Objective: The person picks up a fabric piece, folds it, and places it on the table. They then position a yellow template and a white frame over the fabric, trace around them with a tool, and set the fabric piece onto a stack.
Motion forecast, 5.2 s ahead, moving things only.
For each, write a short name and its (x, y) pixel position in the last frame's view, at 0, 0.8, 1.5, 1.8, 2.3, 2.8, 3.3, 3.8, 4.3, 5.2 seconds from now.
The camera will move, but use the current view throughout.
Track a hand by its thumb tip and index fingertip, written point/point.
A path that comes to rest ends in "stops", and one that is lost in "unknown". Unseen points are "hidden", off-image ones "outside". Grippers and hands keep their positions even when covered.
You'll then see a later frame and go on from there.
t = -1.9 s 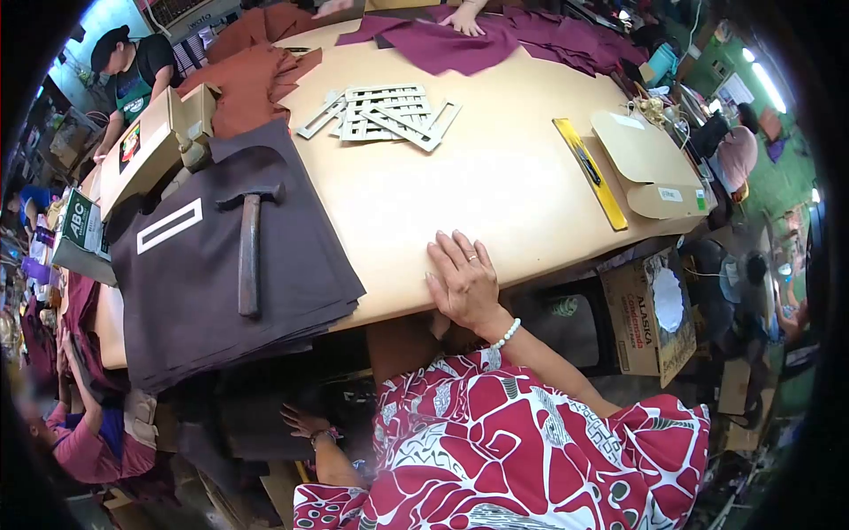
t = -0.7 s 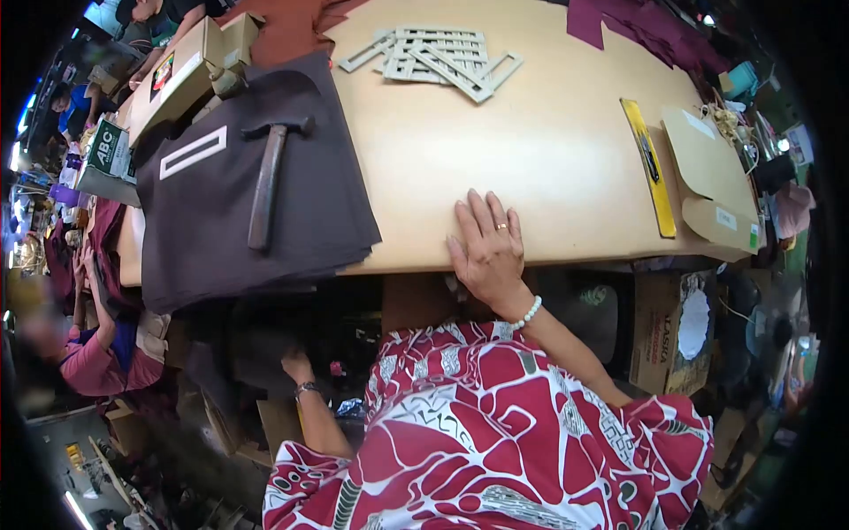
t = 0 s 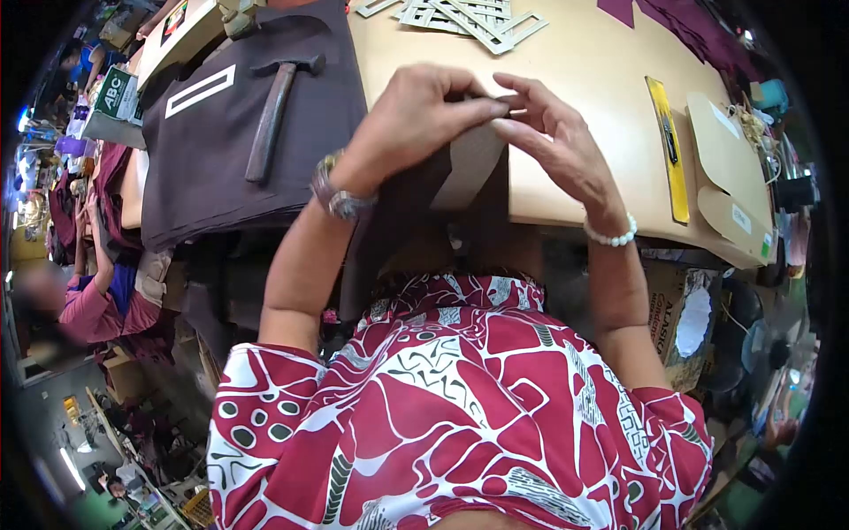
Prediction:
dark brown fabric piece: (431, 199) (499, 39) (554, 31) (563, 85) (497, 73) (481, 102) (499, 116) (500, 122) (490, 126) (483, 123)
left hand: (493, 110)/(487, 110) outside (431, 69)/(464, 51) (520, 137)/(508, 118) (468, 64)/(456, 48) (432, 98)/(427, 68) (454, 88)/(455, 67) (448, 101)/(447, 73) (436, 102)/(438, 79) (424, 100)/(426, 78)
right hand: (497, 118)/(494, 86) outside (666, 174)/(665, 149) (712, 169)/(691, 140) (483, 102)/(492, 102) (538, 77)/(555, 68) (552, 72)/(582, 63) (564, 76)/(579, 61) (544, 81)/(582, 67) (533, 80)/(579, 63)

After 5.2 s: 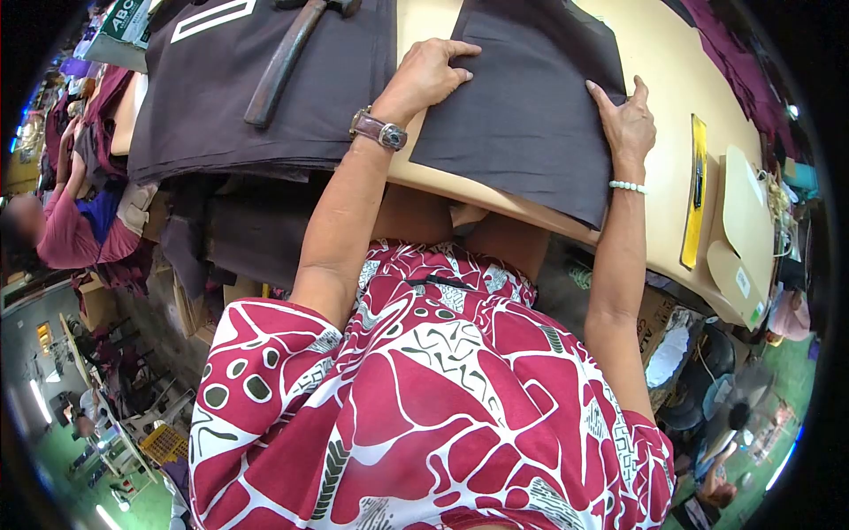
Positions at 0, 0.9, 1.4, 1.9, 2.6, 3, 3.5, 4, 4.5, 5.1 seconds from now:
dark brown fabric piece: (524, 113) (534, 80) (510, 132) (513, 136) (518, 140) (517, 153) (519, 159) (516, 160) (515, 161) (518, 154)
black thread snips: (699, 184) (699, 184) (699, 184) (699, 184) (701, 176) (664, 121) (619, 110) (614, 110) (612, 111) (704, 162)
left hand: (467, 72)/(475, 49) (596, 157)/(592, 96) (561, 228)/(564, 164) (589, 181)/(573, 158) (596, 101)/(589, 85) (591, 82)/(590, 88) (592, 87)/(593, 94) (592, 90)/(591, 97) (590, 92)/(590, 98) (566, 70)/(560, 22)
right hand: (587, 83)/(637, 82) (595, 90)/(644, 82) (590, 195)/(601, 154) (603, 112)/(617, 81) (696, 175)/(704, 179) (662, 115)/(664, 105) (619, 101)/(612, 86) (615, 101)/(614, 85) (610, 101)/(613, 83) (697, 154)/(711, 151)

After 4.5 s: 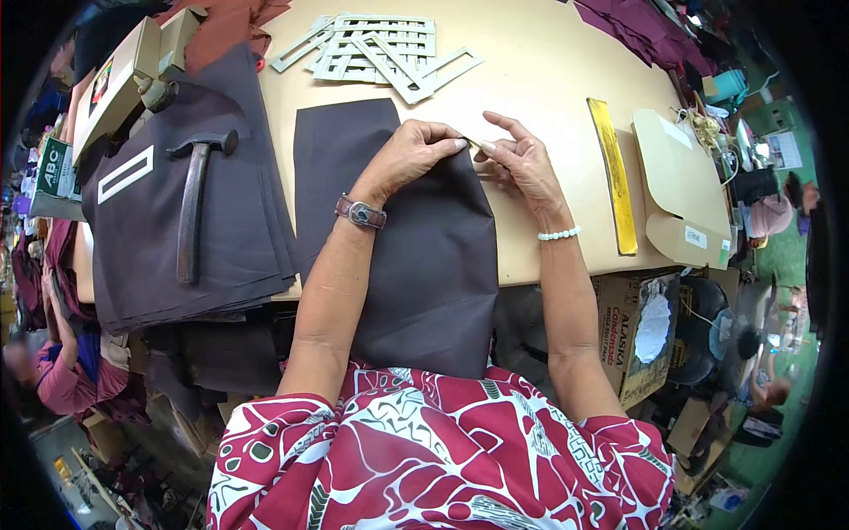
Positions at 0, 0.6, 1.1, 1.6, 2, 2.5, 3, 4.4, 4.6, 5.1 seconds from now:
dark brown fabric piece: (411, 241) (396, 250) (371, 267) (381, 265) (409, 237) (428, 237) (451, 229) stops
yellow strip template: (614, 175) (614, 175) (614, 175) (614, 175) (614, 175) (614, 175) (614, 175) (605, 136) (633, 68) (469, 211)
black thread snips: (488, 151) (610, 145) (614, 161) (614, 161) (614, 161) (614, 161) (614, 161) (613, 127) (643, 71) (470, 183)
left hand: (460, 143)/(465, 146) (416, 147)/(395, 100) (303, 227)/(297, 225) (363, 239)/(319, 196) (302, 233)/(293, 193) (305, 215)/(282, 168) (411, 247)/(384, 197) (409, 249)/(382, 199) (408, 249)/(379, 199) (404, 244)/(366, 198)
right hand: (482, 143)/(485, 118) (600, 139)/(614, 129) (373, 231)/(371, 208) (356, 224)/(373, 220) (514, 191)/(511, 162) (607, 176)/(619, 144) (514, 210)/(531, 181) (611, 140)/(618, 131) (644, 81)/(650, 66) (478, 178)/(475, 174)

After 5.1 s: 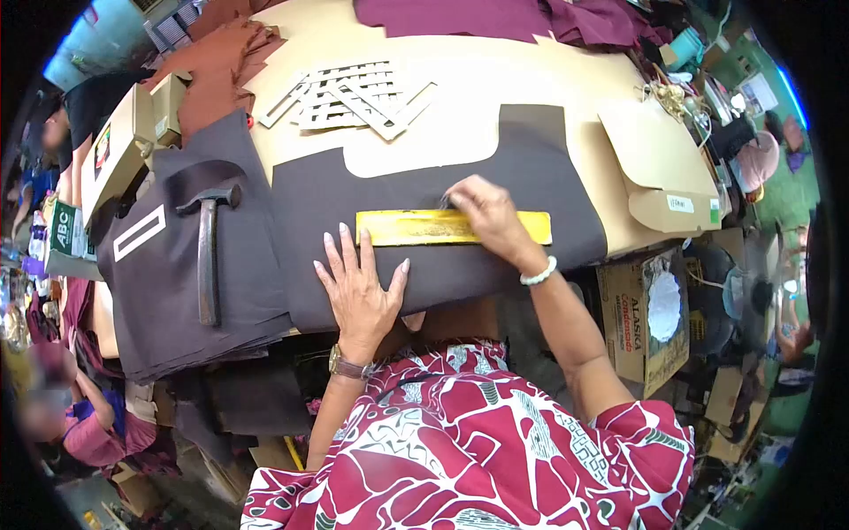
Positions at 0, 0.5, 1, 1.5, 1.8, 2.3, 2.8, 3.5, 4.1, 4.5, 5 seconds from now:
yellow strip template: (454, 227) (453, 227) (439, 204) (439, 196) (433, 187) stops
black thread snips: (451, 201) (529, 127) stops
left hand: (401, 267)/(361, 230) (401, 267)/(358, 228) (383, 258)/(344, 220) (368, 256)/(351, 226) (365, 243)/(350, 215) stops
right hand: (456, 196)/(454, 193) (544, 135)/(551, 126) (554, 191)/(550, 172) (543, 193)/(538, 178) (531, 203)/(528, 187) stops

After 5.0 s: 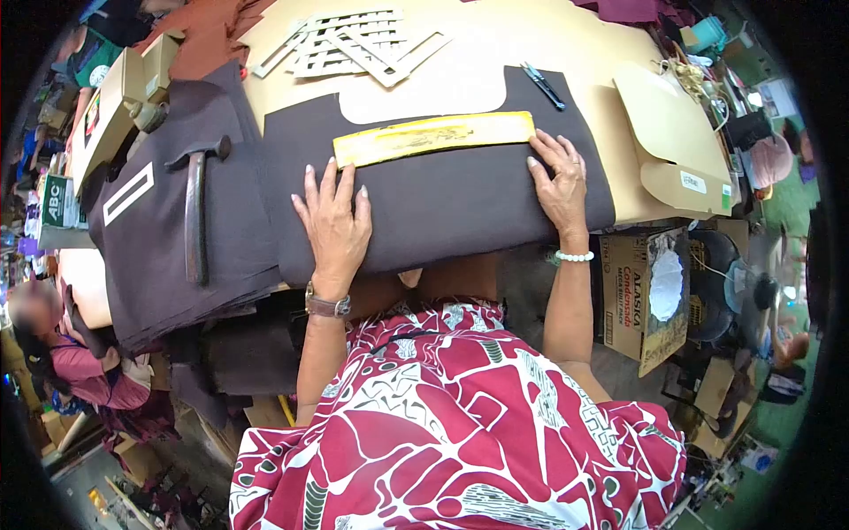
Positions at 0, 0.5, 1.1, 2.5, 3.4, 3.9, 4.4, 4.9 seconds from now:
white rectangular frame: (365, 58) (365, 58) (365, 58) (386, 25) (438, 181) (439, 169) stops
right hand: (532, 161)/(533, 139) (530, 162)/(531, 139) (527, 154)/(528, 139) (425, 49)/(412, 49) (510, 173)/(516, 150) (504, 157)/(514, 139) (503, 159)/(513, 140) (502, 159)/(518, 145)

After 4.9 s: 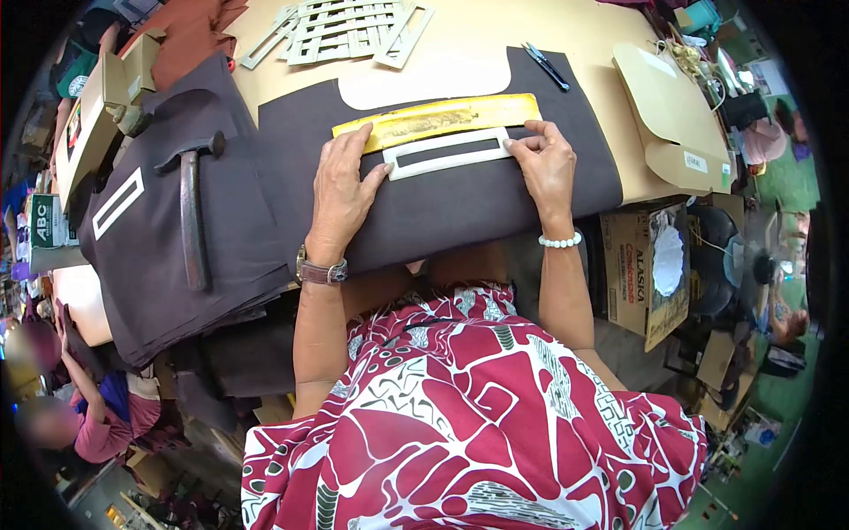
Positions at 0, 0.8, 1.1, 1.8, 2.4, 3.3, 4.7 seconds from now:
dark brown fabric piece: (440, 175) (440, 175) (440, 175) (440, 175) (440, 175) (440, 175) (442, 158)
yellow strip template: (436, 118) (436, 118) (436, 118) (436, 118) (436, 118) (601, 64) (599, 97)
left hand: (384, 167)/(368, 126) (390, 177)/(394, 156) (383, 191)/(395, 162) (379, 199)/(404, 171) (365, 196)/(336, 159) unknown
right hand: (511, 141)/(526, 127) (507, 140)/(511, 141) (410, 175)/(398, 147) (432, 190)/(424, 154) (473, 130)/(479, 87) (597, 71)/(618, 64) (585, 138)/(596, 142)

